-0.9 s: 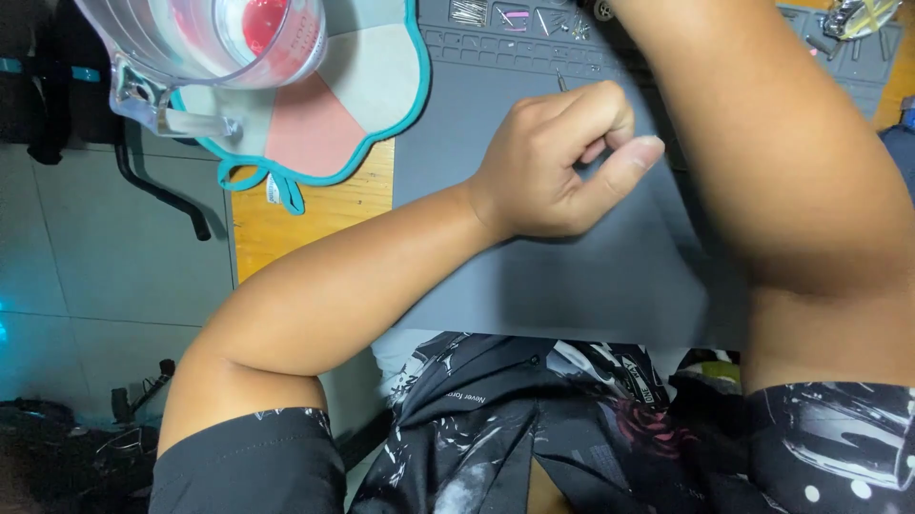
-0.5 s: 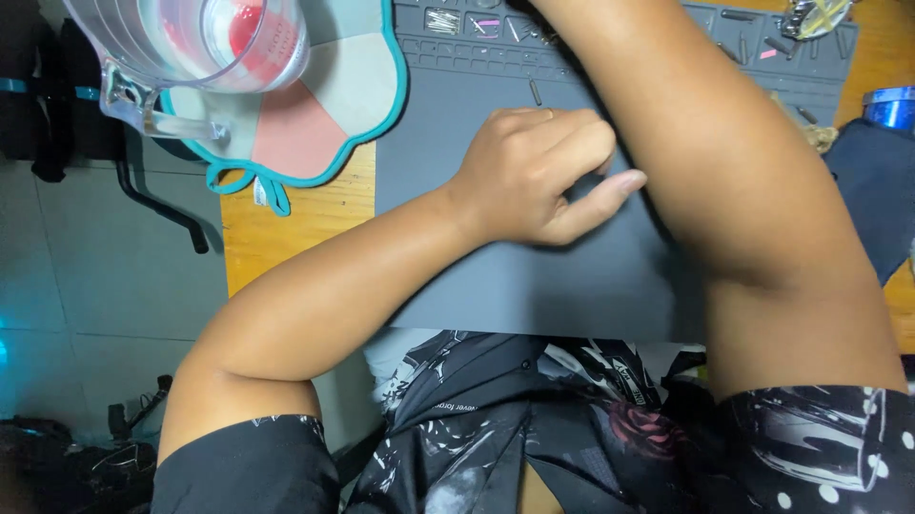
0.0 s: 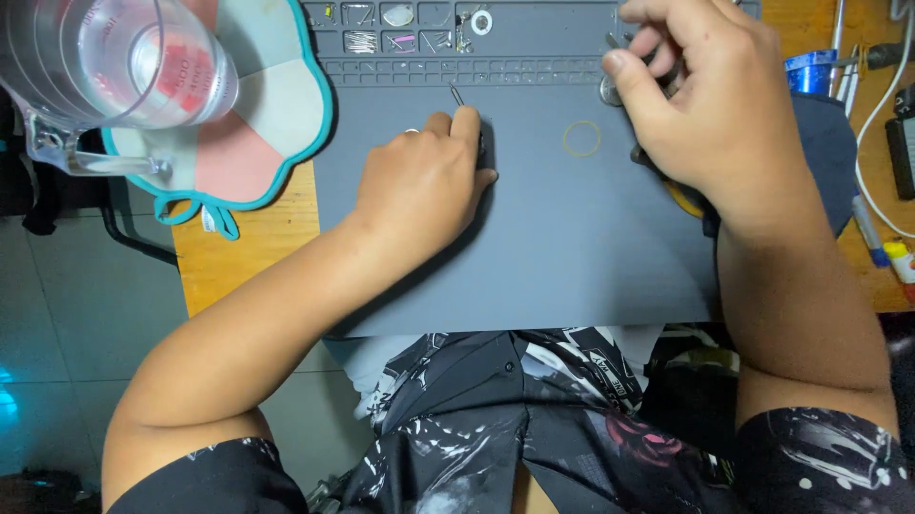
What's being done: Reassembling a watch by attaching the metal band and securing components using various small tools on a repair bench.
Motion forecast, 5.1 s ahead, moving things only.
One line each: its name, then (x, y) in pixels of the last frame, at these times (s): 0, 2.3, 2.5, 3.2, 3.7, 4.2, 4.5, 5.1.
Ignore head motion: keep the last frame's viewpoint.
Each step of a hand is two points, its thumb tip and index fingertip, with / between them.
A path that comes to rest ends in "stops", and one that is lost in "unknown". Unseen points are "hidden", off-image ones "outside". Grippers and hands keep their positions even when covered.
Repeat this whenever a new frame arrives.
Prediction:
round steel watch wrapped in yellow rubber bands: hidden hidden (547, 108) (562, 136) (556, 146) (548, 154) stops
left hand: (490, 177)/(455, 144) (519, 85)/(506, 58) (548, 138)/(560, 112) (564, 167)/(573, 110) (564, 169)/(569, 119) (562, 172)/(555, 136) (560, 172)/(553, 138) (562, 177)/(547, 149)

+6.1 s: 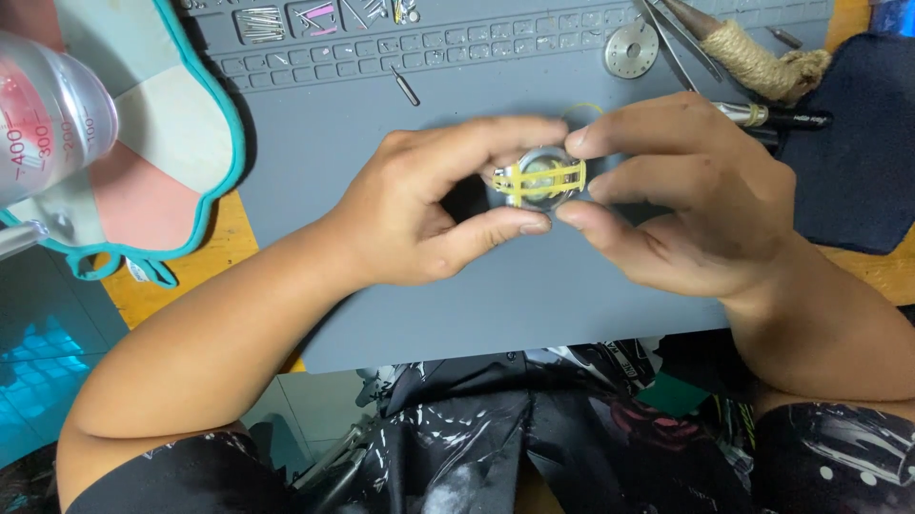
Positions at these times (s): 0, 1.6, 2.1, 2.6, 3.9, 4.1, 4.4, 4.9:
steel link-bracelet watch with yellow rubber band: outside outside outside outside (538, 169) stops
left hand: (542, 225)/(554, 130) (534, 245)/(523, 219) (548, 241)/(550, 204) (550, 225)/(538, 181) (533, 198)/(550, 157) (530, 204)/(547, 175) stops

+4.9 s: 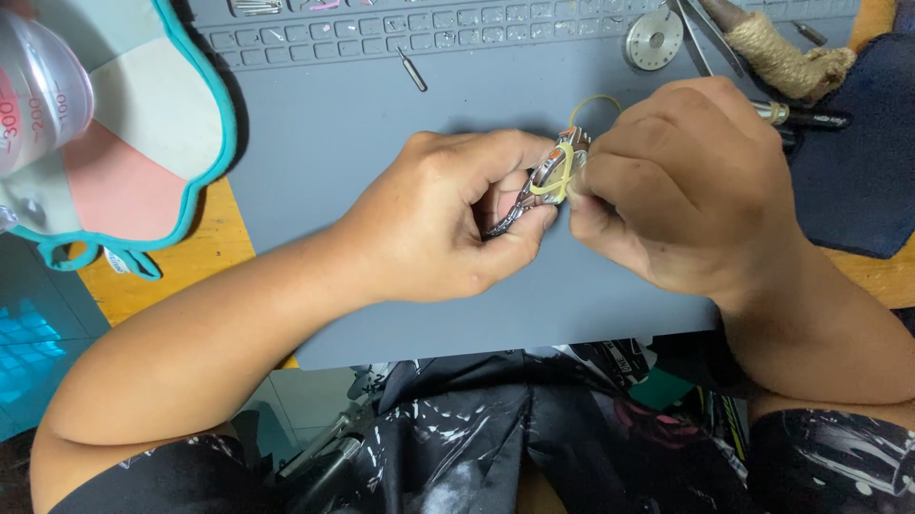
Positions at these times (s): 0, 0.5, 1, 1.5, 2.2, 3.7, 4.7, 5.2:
steel link-bracelet watch with yellow rubber band: (553, 171) (557, 175) (550, 165) (550, 172) (553, 171) (562, 172) (577, 242) (551, 237)
left hand: (546, 208)/(562, 182) (548, 211)/(561, 186) (541, 206)/(555, 175) (542, 207)/(559, 179) (541, 209)/(559, 183) (562, 184)/(589, 110) (576, 249)/(588, 219) (559, 207)/(565, 182)
right hand: (579, 170)/(594, 175) (591, 161)/(603, 169) (579, 165)/(590, 166) (570, 188)/(590, 177) (599, 161)/(599, 181) (628, 156)/(627, 95) (743, 172)/(790, 165) (835, 143)/(849, 117)

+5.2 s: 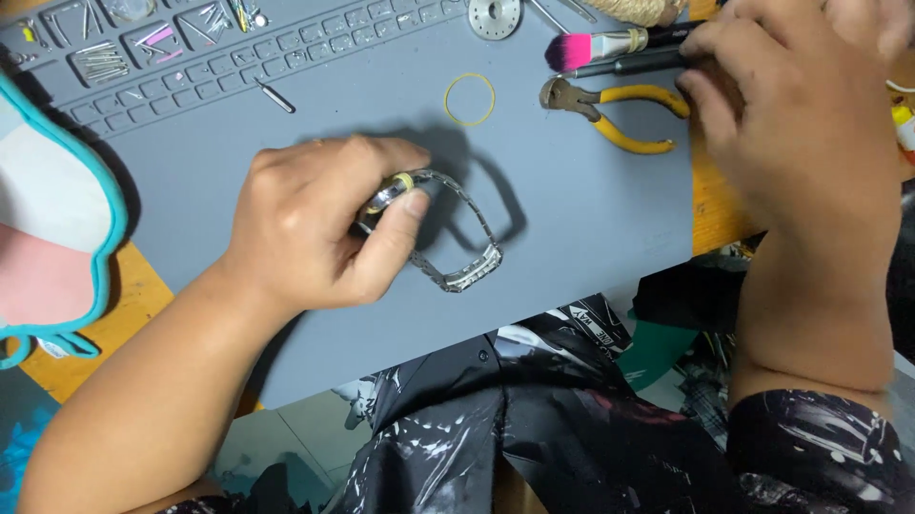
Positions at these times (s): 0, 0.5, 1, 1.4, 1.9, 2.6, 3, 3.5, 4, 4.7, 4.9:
steel link-bracelet watch with yellow rubber band: (429, 221) (436, 232) (425, 222) (399, 164) (409, 162) (417, 158) (436, 139) (430, 157) (426, 156) (435, 169) (416, 168)
dark grey precision screwdriver: (639, 63) (620, 49) (595, 31) (515, 168) (583, 184) (495, 205) (529, 166) (503, 73) stops
left hand: (414, 191)/(418, 166) (425, 218)/(409, 195) (410, 202)/(418, 175) (403, 185)/(414, 172) (408, 190)/(426, 151) (434, 238)/(405, 215) (429, 190)/(410, 208) (433, 210)/(447, 206) (446, 225)/(438, 194) (416, 192)/(425, 209) (405, 195)/(407, 215)

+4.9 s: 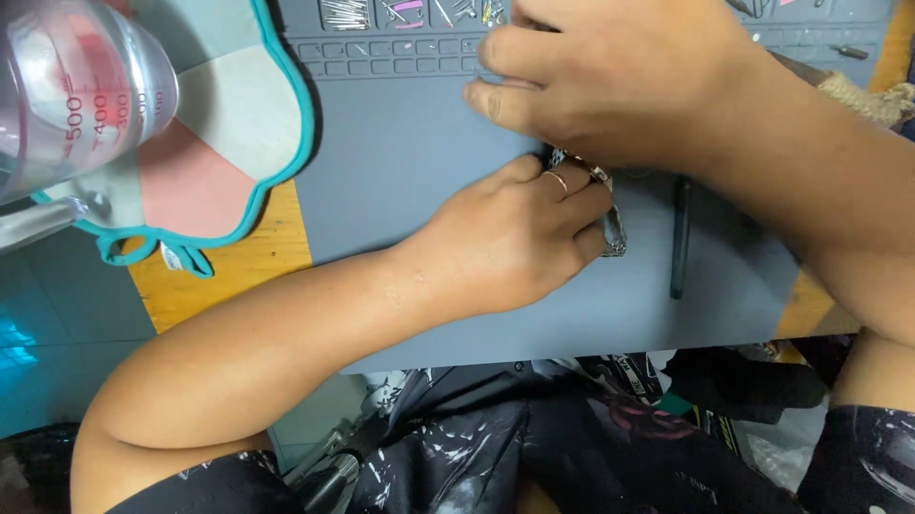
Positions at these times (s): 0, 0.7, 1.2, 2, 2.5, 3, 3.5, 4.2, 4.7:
steel link-bracelet watch with yellow rubber band: (603, 200) (623, 168) (609, 110) (612, 99) (610, 109) (605, 116) (609, 120) (602, 122) (602, 125)
thin metal pry tool: hidden hidden (641, 197) (630, 195) (623, 192) stops
left hand: (586, 221)/(574, 239) (621, 197)/(588, 196) (630, 181)/(579, 186) (593, 149)/(569, 194) (592, 159)/(568, 201) (626, 174)/(577, 188) (613, 168)/(574, 185) (590, 164)/(572, 195) (588, 171)/(568, 201)
right hand: (539, 70)/(523, 94) (659, 187)/(669, 175) (645, 201)/(646, 199) (635, 193)/(639, 196) (632, 195)/(633, 199) (624, 196)/(637, 208) (627, 183)/(629, 196) (620, 200)/(631, 209) (622, 193)/(626, 196)

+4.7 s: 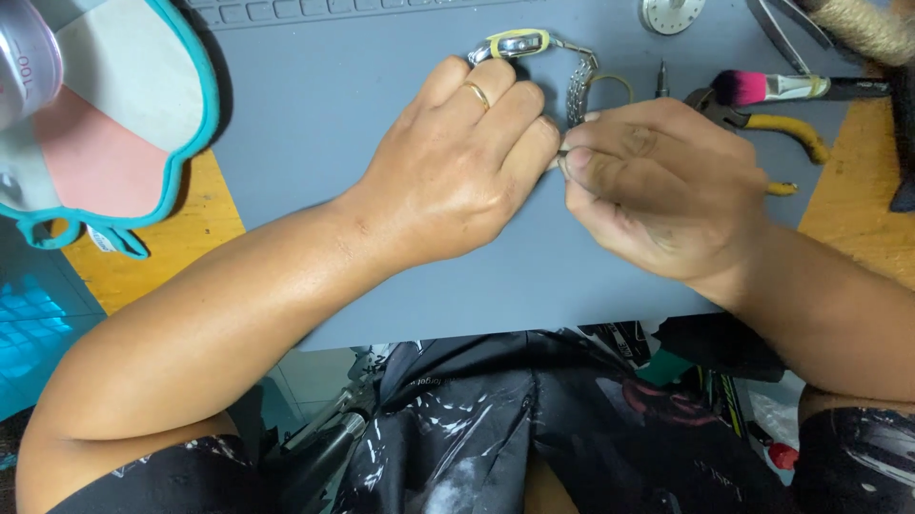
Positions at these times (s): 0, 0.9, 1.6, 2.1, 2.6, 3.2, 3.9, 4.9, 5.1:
steel link-bracelet watch with yellow rubber band: (540, 63) (550, 60) (562, 191) (554, 187) (607, 124) (587, 121) (581, 120) (573, 130) (575, 132)
thin metal pry tool: (563, 153) (564, 159) (604, 114) (600, 113) (673, 137) (618, 162) (610, 157) (596, 170) (595, 170)
left hand: (524, 122)/(510, 159) (579, 154)/(519, 149) (592, 135)/(578, 161) (587, 129)/(560, 159) (613, 200)/(642, 117) (572, 168)/(585, 193) (579, 171)/(569, 204) (562, 183)/(544, 207) (568, 183)/(529, 207)
right hand: (579, 147)/(569, 152) (579, 146)/(583, 177) (616, 160)/(618, 93) (613, 164)/(602, 101) (645, 176)/(724, 119) (626, 167)/(640, 163) (613, 160)/(618, 141) (616, 179)/(621, 177) (620, 178)/(617, 176)

